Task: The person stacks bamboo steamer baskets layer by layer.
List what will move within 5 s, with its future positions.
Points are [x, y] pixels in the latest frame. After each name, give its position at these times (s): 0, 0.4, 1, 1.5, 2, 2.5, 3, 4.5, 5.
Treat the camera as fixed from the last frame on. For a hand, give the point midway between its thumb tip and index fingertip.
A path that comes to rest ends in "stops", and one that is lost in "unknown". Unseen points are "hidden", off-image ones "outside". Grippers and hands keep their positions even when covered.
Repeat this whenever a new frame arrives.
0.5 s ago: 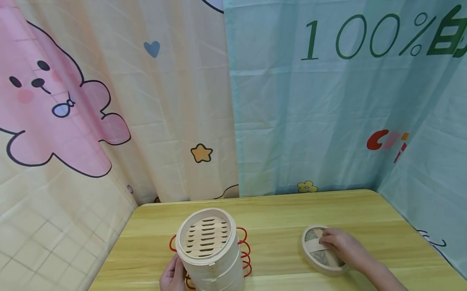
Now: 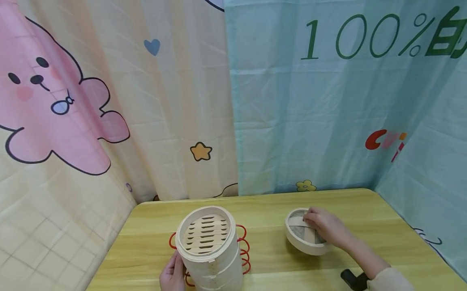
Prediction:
round bamboo steamer lid: [309, 230] [279, 204] [244, 202] [218, 213] [209, 221] [204, 224] stops
right hand: [304, 224] [276, 197] [239, 194] [212, 203] [204, 211] [201, 214] [200, 217] [195, 218] [239, 217]

